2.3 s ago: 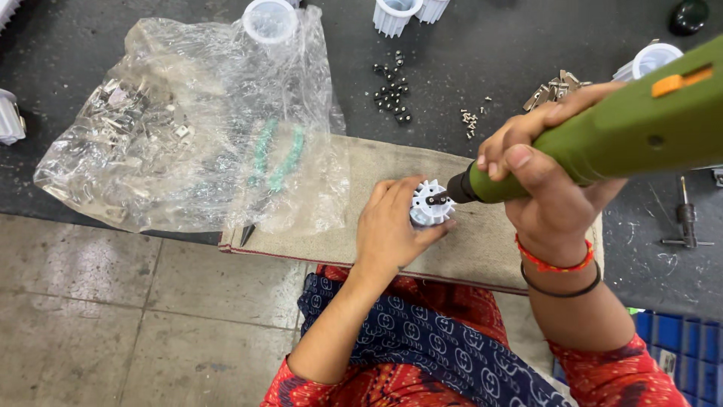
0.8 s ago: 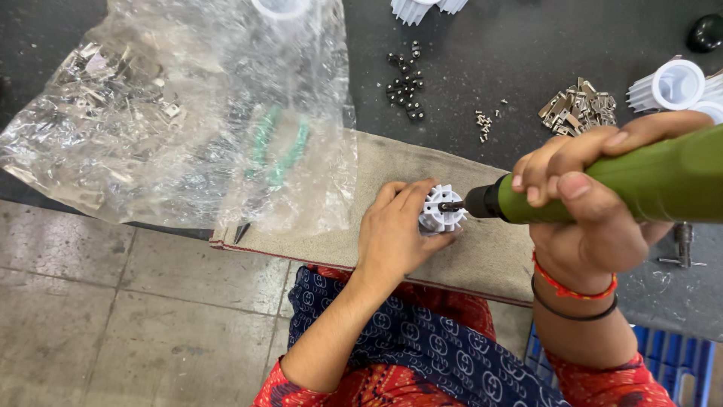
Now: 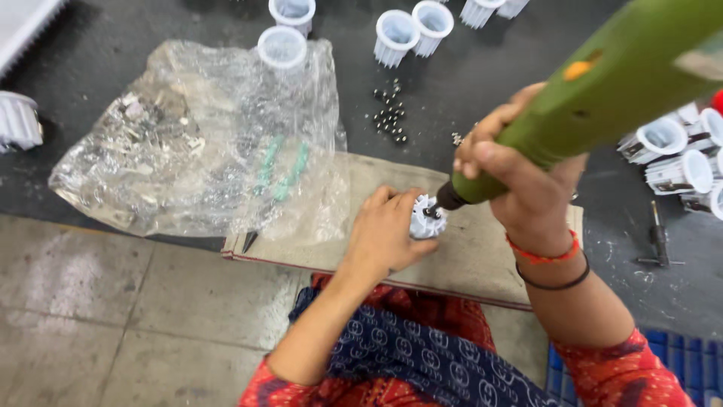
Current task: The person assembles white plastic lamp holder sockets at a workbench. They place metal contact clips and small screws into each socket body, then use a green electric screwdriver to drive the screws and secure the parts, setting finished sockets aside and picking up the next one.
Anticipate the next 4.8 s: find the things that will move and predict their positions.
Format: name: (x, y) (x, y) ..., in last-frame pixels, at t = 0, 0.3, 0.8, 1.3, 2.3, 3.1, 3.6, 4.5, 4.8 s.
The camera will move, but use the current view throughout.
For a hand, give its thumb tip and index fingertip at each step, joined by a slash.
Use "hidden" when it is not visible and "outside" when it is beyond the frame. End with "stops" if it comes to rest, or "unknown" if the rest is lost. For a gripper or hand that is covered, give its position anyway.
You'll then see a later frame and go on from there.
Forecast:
green electric screwdriver: (576, 99) (623, 153) (589, 156) (605, 169) (593, 173) (589, 90) (619, 63) (439, 0) (439, 0)
white plastic socket: (426, 217) (441, 219) (428, 215) (427, 219) (430, 221) (426, 217) (415, 219) stops
left hand: (431, 243)/(419, 189) (437, 240)/(441, 197) (442, 241)/(425, 185) (444, 235)/(424, 187) (448, 237)/(426, 190) (441, 235)/(416, 179) (429, 236)/(409, 182) stops
right hand: (492, 151)/(524, 116) (540, 170)/(574, 150) (522, 169)/(551, 151) (511, 183)/(546, 159) (512, 188)/(546, 166) (490, 165)/(506, 129) (587, 138)/(548, 122) (506, 144)/(509, 140) (512, 144)/(521, 136)

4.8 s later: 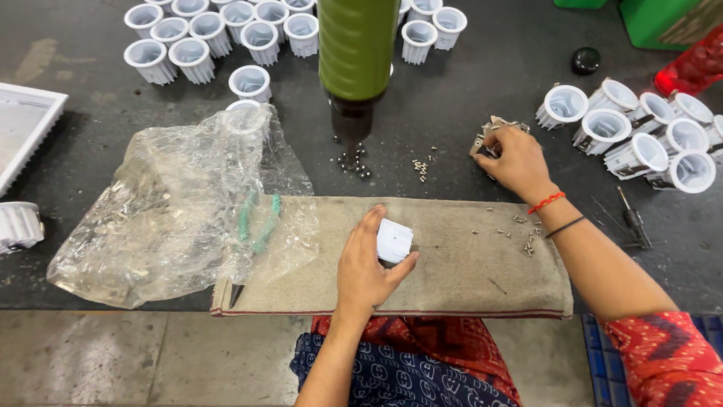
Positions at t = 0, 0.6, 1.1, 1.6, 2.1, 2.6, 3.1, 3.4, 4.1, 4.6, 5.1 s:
green electric screwdriver: (357, 51) (357, 51) (357, 51) (357, 51) (357, 51) (357, 51) (357, 51) (357, 51) (357, 51) (357, 51) (521, 98)
white plastic socket: (393, 242) (391, 242) (402, 233) (400, 241) (396, 242) (399, 240) (398, 240) (399, 240) (400, 241) (404, 238) (407, 234)
metal contact clip: hidden (447, 237) (454, 225) (440, 231) (403, 238) (401, 237) (400, 242) (401, 241) (403, 232) (406, 232) (409, 234)
left hand: (413, 254)/(380, 208) (412, 256)/(374, 206) (414, 249)/(384, 200) (415, 259)/(384, 210) (414, 263)/(385, 211) (414, 250)/(394, 209) (411, 247)/(393, 208) (414, 247)/(394, 208) (419, 251)/(397, 205) (422, 250)/(400, 204) (421, 240)/(399, 203)
right hand: (481, 156)/(487, 148) (439, 246)/(442, 232) (446, 235)/(450, 218) (440, 244)/(442, 222) (408, 250)/(410, 233) (426, 238)/(423, 228) (438, 162)/(436, 157) (445, 168)/(441, 146) (418, 243)/(407, 237) (427, 245)/(410, 236) (522, 138)/(503, 121)

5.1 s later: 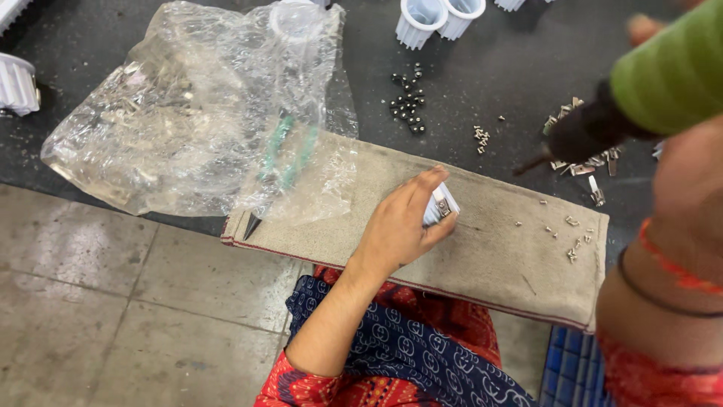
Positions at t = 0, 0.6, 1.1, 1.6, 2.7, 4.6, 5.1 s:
green electric screwdriver: (661, 85) (591, 187) (576, 189) (583, 189) (645, 179) (545, 27) (545, 27)
white plastic socket: (439, 206) (446, 209) (447, 210) (454, 216) (415, 242) (429, 198) (432, 196)
metal contact clip: (442, 206) (449, 211) (452, 212) (456, 218) hidden hidden hidden
left hand: (453, 216)/(441, 171) (460, 220)/(448, 174) (461, 222)/(450, 174) (468, 227)/(452, 179) (435, 260)/(403, 191) (440, 210)/(427, 158) (443, 208)/(428, 156)
right hand: (620, 134)/(609, 108) (585, 175)/(598, 161) (600, 163)/(605, 159) (575, 187)/(603, 174) (572, 176)/(602, 166) unknown

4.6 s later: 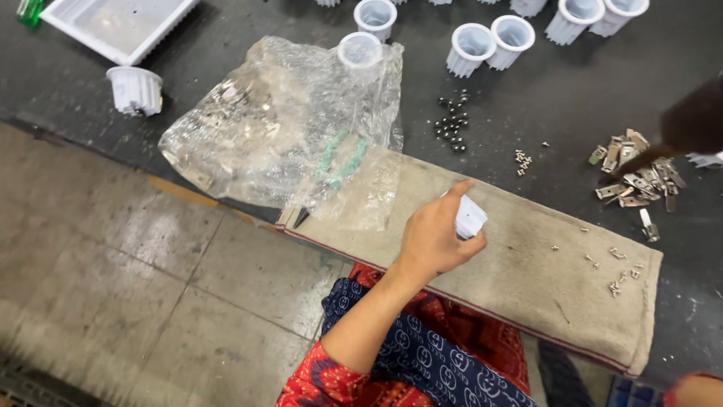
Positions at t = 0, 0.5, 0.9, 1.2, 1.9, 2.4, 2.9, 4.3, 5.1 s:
white plastic socket: (469, 217) (471, 215) (470, 215) (461, 226) (458, 230) (455, 230) (458, 232) (462, 234) (466, 239)
metal contact clip: hidden hidden hidden hidden (488, 230) (466, 224) (470, 228) (466, 236) (474, 237)
left hand: (480, 231)/(470, 179) (482, 228)/(471, 176) (482, 229)/(467, 184) (476, 241)/(460, 189) (472, 248)/(452, 193) (467, 251)/(453, 196) (469, 251)/(469, 199) (474, 248)/(475, 204) (481, 254)/(481, 208)

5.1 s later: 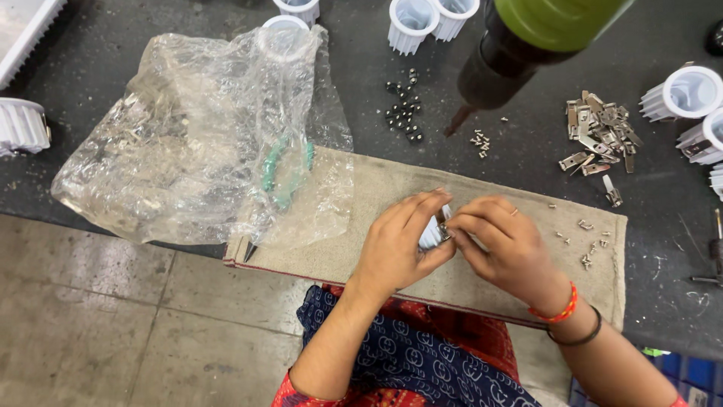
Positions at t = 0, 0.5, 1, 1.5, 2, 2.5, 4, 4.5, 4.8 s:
green electric screwdriver: (531, 34) (531, 34) (531, 34) (620, 113) (628, 211) (623, 216) (649, 226) (671, 239) (655, 177)
white plastic socket: (434, 230) (441, 225) (444, 223) (446, 221) (449, 223) (449, 224) (457, 229) (469, 239) (458, 230)
metal contact clip: (442, 226) (447, 220) (450, 216) (449, 222) (452, 224) (453, 225) (458, 230) (465, 237) (457, 229)
left hand: (452, 242)/(445, 195) (456, 241)/(450, 192) (459, 238)/(451, 188) (462, 231)/(446, 188) (464, 231)/(448, 188) (463, 231)/(448, 188) (470, 236)/(452, 192) (476, 247)/(459, 202) (469, 236)/(454, 194)
right hand: (455, 231)/(456, 219) (465, 237)/(455, 228) (470, 237)/(455, 226) (576, 166)/(570, 140) (603, 218)/(621, 193) (604, 220)/(625, 197) (627, 215)/(653, 193) (629, 230)/(657, 196) (575, 182)/(600, 150)

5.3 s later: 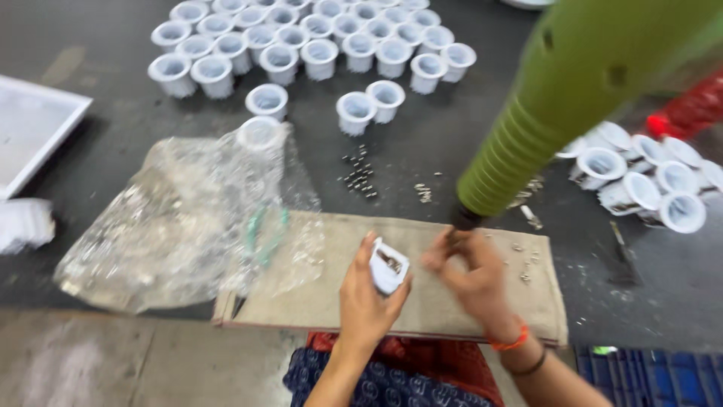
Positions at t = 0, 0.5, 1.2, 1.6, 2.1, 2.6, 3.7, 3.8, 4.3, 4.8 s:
green electric screwdriver: (559, 90) (559, 90) (559, 90) (559, 90) (525, 97) (541, 184) (486, 196) (493, 191) (522, 202) (511, 206)
white plastic socket: (387, 267) (392, 273) (559, 96) (570, 118) stops
white plastic socket: (355, 112) (355, 112) (355, 112) (357, 134) (384, 259) (403, 267) (398, 267) stops
clear plastic bag of metal parts: (192, 224) (192, 224) (192, 224) (192, 224) (192, 224) (192, 224) (113, 231) (110, 226) (177, 219) (177, 219)
left hand: (410, 277)/(371, 233) (407, 289)/(385, 239) (348, 155)/(341, 148) (344, 126)/(344, 138) (364, 243)/(367, 232) (416, 294)/(409, 238) (108, 230)/(66, 220) (138, 230)/(95, 222) (360, 188)/(359, 178) (349, 198)/(349, 190)
right hand: (423, 262)/(433, 240) (400, 286)/(409, 269) (536, 97)/(553, 92) (556, 73)/(567, 53) (462, 136)/(478, 93) (470, 207)/(485, 188) (450, 210)/(464, 194) (451, 213)/(463, 193) (477, 213)/(494, 188) (460, 223)/(477, 198)

